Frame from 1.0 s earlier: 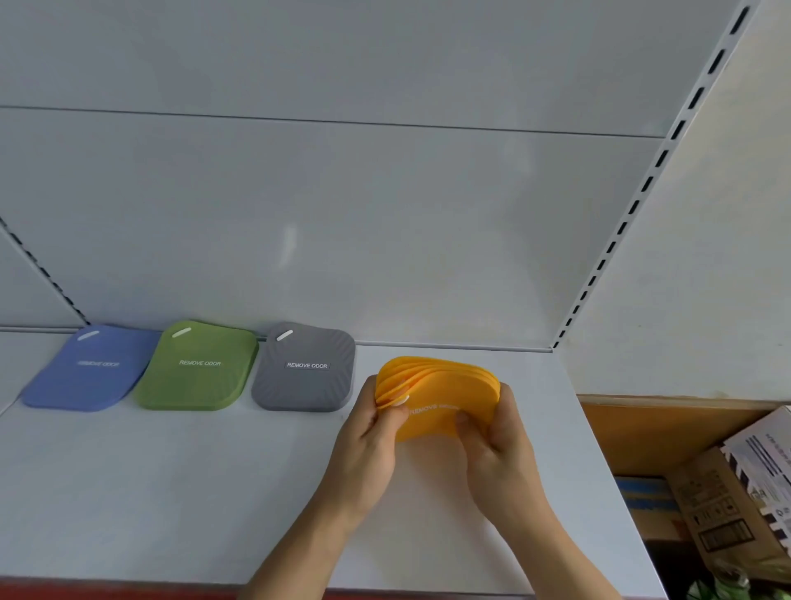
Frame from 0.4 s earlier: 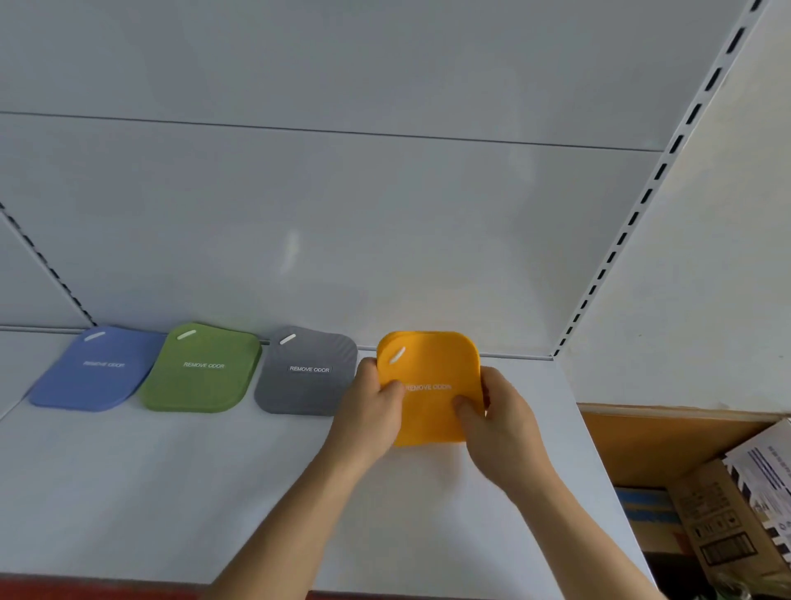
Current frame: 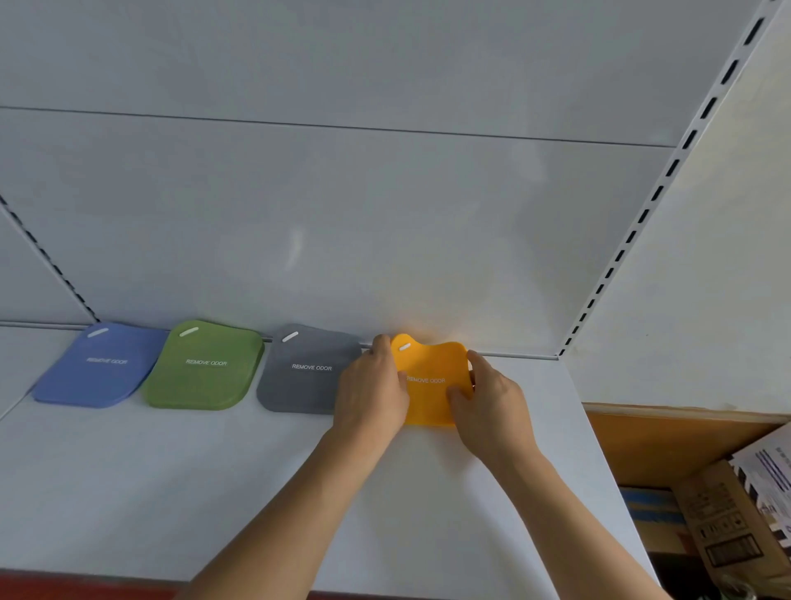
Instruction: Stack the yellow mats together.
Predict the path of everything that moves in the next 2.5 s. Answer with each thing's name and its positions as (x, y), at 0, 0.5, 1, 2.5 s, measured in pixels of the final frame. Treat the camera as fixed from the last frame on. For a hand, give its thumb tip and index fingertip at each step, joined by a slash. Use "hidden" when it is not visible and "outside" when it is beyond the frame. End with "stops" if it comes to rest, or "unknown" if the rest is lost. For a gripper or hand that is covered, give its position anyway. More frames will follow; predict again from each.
left hand: (401, 367)/(388, 348) (422, 417)/(386, 392) (405, 422)/(379, 411) (406, 410)/(383, 397)
right hand: (461, 392)/(465, 354) (441, 424)/(463, 384) (450, 425)/(463, 402) (465, 420)/(478, 396)

